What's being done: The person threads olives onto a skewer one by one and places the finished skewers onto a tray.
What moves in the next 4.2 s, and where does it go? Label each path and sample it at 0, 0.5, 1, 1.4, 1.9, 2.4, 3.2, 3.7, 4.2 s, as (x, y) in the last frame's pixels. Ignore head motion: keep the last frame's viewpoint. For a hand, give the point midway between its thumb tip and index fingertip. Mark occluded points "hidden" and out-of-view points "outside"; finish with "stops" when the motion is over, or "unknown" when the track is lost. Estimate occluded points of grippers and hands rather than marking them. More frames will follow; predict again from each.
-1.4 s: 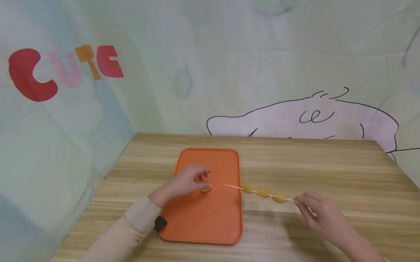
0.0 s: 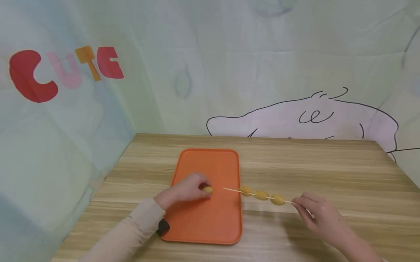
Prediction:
wooden skewer with olives: (262, 196) (258, 198) (255, 201) (256, 201) (255, 204) (254, 205) (252, 208) (251, 207) (249, 206)
yellow-green olive: (207, 191) (207, 192) (208, 195) (208, 196) (208, 199) (209, 203) (212, 206) stops
left hand: (203, 191) (204, 193) (205, 197) (205, 199) (206, 202) (207, 205) (211, 209) stops
right hand: (284, 204) (281, 206) (279, 208) (280, 209) (280, 210) (280, 212) (278, 214) (276, 214) (273, 214)

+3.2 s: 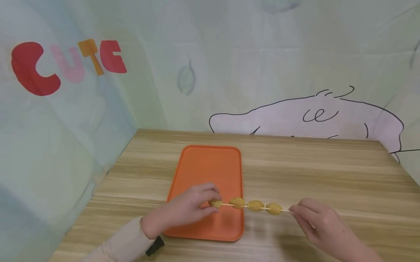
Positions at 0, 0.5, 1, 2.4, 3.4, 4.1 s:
wooden skewer with olives: (255, 206) (254, 206) (252, 205) (225, 167) stops
yellow-green olive: (215, 203) (217, 203) (218, 202) (201, 160) stops
left hand: (213, 207) (215, 206) (216, 205) (171, 186) (168, 205) (167, 211)
right hand: (281, 213) (279, 213) (277, 213) (240, 176) (237, 173) (236, 176)

